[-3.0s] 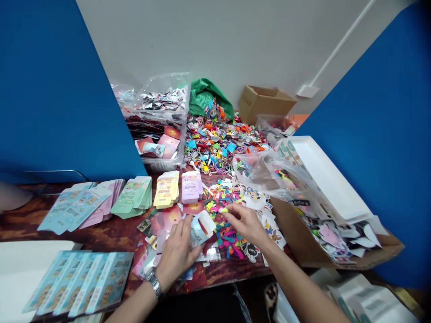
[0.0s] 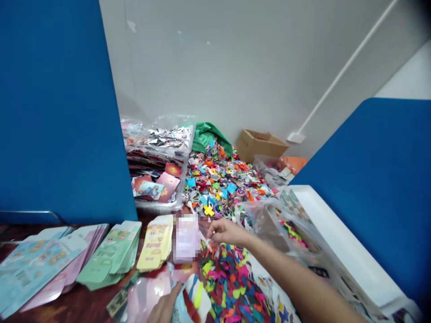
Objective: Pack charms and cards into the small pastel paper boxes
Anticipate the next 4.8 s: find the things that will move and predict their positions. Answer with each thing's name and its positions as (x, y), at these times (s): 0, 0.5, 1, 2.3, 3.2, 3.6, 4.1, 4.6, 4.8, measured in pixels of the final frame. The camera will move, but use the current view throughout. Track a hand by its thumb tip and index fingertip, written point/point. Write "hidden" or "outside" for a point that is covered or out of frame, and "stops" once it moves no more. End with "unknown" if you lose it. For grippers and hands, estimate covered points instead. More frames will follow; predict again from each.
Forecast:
light blue paper box: hidden hidden hidden (166, 281) (165, 284) (160, 305) outside stops
thin dark stick charm: hidden hidden hidden (204, 236) (181, 265) hidden hidden hidden hidden
right hand: (216, 223)/(215, 222) (230, 183)/(228, 177) (209, 209)/(209, 205) (203, 222)/(198, 220) (199, 263)/(197, 262) (177, 300)/(168, 303) (170, 322)/(153, 311) outside outside/(150, 321)

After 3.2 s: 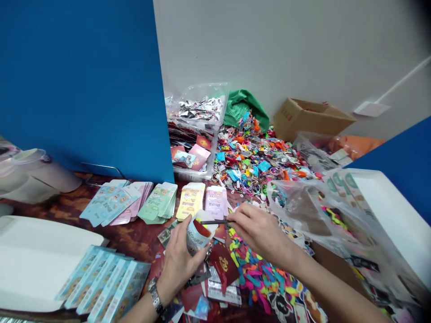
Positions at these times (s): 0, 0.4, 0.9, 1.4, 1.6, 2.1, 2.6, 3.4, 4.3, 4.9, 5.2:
light blue paper box: (199, 234) (196, 246) (193, 259) (193, 260) (193, 258) (191, 268) (189, 271) (190, 267) (135, 294) stops
row of packed light blue boxes: (104, 284) (104, 284) (104, 284) (104, 284) (104, 284) (104, 284) (104, 284) (104, 284) (104, 284) (116, 279) (114, 291)
left hand: (203, 242)/(191, 217) (201, 253)/(190, 223) (199, 267)/(187, 235) (196, 269)/(177, 234) (195, 269)/(175, 235) (196, 279)/(176, 241) (195, 283)/(173, 242) (192, 276)/(171, 243) (128, 308)/(127, 268) (83, 276)/(81, 254) (79, 288)/(77, 261)
right hand: (232, 223)/(229, 223) (213, 245)/(205, 246) (208, 258)/(196, 247) (202, 264)/(190, 259) (202, 262)/(192, 253) (196, 270)/(190, 261) (195, 276)/(184, 259) (200, 266)/(191, 246) (137, 299)/(130, 267) (144, 300)/(143, 263) unknown

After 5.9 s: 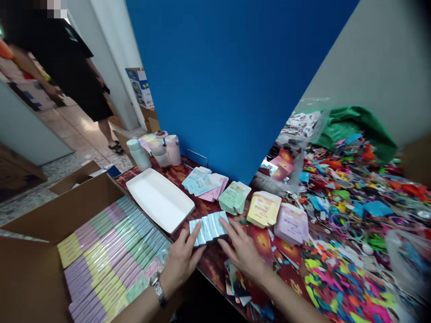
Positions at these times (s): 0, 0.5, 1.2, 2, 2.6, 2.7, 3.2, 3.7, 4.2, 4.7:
light blue paper box: (222, 223) (184, 191) (166, 177) (162, 178) (161, 178) (161, 177) (154, 172) stops
row of packed light blue boxes: (205, 229) (171, 203) (150, 190) (148, 187) (147, 187) (146, 185) (139, 180) stops
left hand: (201, 246)/(200, 224) (172, 221)/(166, 202) (154, 205)/(145, 187) (147, 197)/(128, 184) (150, 196)/(135, 183) unknown
right hand: (224, 238)/(220, 218) (187, 204)/(183, 184) (170, 188)/(166, 172) (167, 186)/(162, 169) (170, 183)/(165, 171) (170, 183)/(164, 171) (213, 191)/(208, 185) (231, 248)/(225, 230) (242, 270)/(238, 252) (243, 280)/(237, 263)

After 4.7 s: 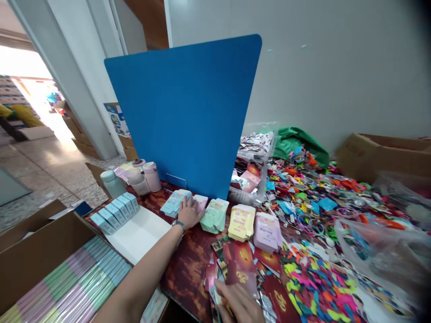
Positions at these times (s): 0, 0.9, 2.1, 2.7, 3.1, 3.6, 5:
pink paper box: hidden (200, 200) (206, 207) (243, 237) (243, 242) (245, 249) (249, 246)
left hand: (204, 210)/(198, 202) (204, 205)/(191, 192) (212, 219)/(200, 198) (238, 248)/(241, 229) (242, 252)/(238, 225) (241, 253)/(241, 222) (245, 251)/(238, 223)
right hand: (222, 300)/(215, 283) (231, 299)/(224, 280) (238, 257)/(231, 239) (251, 246)/(245, 233) (250, 240)/(245, 236) (251, 258)/(249, 233) (248, 258)/(255, 229)

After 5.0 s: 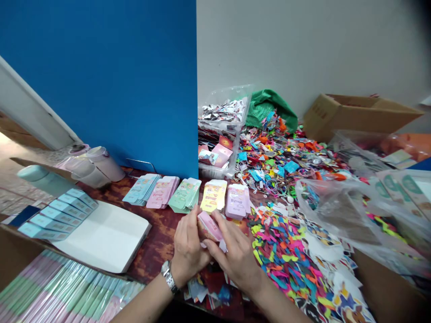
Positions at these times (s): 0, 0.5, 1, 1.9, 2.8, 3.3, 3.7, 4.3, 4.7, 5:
pink paper box: (209, 228) (211, 237) (211, 235) (197, 226) (210, 232) (206, 229) (213, 231) (216, 236) (221, 238) (231, 241)
dark red card: hidden hidden hidden (238, 225) (236, 227) (233, 234) (226, 233) (219, 234) (223, 237) (233, 240)
small white sticker: hidden hidden hidden hidden hidden hidden hidden hidden (298, 219) (278, 229)
left hand: (208, 232)/(198, 207) (223, 244)/(205, 205) (217, 243)/(204, 220) (203, 236)/(190, 210) (213, 243)/(205, 217) (207, 238)/(200, 215) (202, 238)/(207, 217) (215, 244)/(213, 219) (218, 248)/(217, 222) (222, 250)/(225, 224)
right hand: (208, 240)/(213, 211) (220, 222)/(209, 216) (221, 254)/(215, 244) (273, 233)/(269, 226) (240, 234)/(245, 224) (247, 236)/(245, 230) (242, 235)/(230, 231) (297, 233)/(288, 223) (299, 225)/(294, 226) (290, 241)/(287, 237)

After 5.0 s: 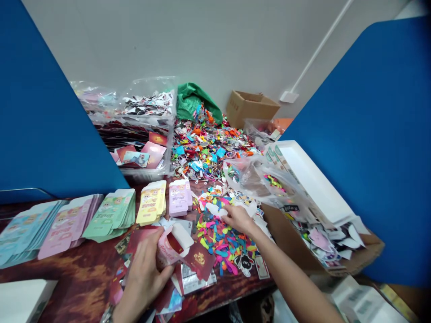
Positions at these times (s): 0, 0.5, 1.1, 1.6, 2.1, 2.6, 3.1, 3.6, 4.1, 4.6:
pink paper box: (173, 244) (184, 233) (180, 236) (177, 237) (178, 236) (176, 236) (177, 237) (174, 234) (161, 231) (158, 240)
dark red card: (174, 242) (186, 231) (182, 232) (179, 233) (180, 231) (178, 232) (180, 232) (176, 229) hidden hidden
small white sticker: (216, 210) (212, 225) (185, 220) hidden hidden hidden hidden hidden hidden hidden
small purple charm: hidden hidden hidden hidden hidden hidden hidden (200, 164) (159, 198) (157, 233)
left hand: (166, 258)/(163, 230) (171, 248)/(173, 221) (177, 250)/(172, 224) (177, 251)/(166, 223) (178, 251)/(167, 223) (178, 250)/(167, 222) (179, 253)/(167, 223) (177, 250)/(164, 222) (170, 243)/(154, 223) (170, 248)/(151, 224)
right hand: (225, 216)/(223, 213) (214, 226)/(220, 232) (190, 241)/(178, 235) (204, 175)/(207, 173) (209, 167)/(209, 165) (206, 168)/(205, 167) (194, 176)/(196, 173) (205, 166)/(202, 162) (166, 199)/(165, 192) (166, 235)/(153, 240)

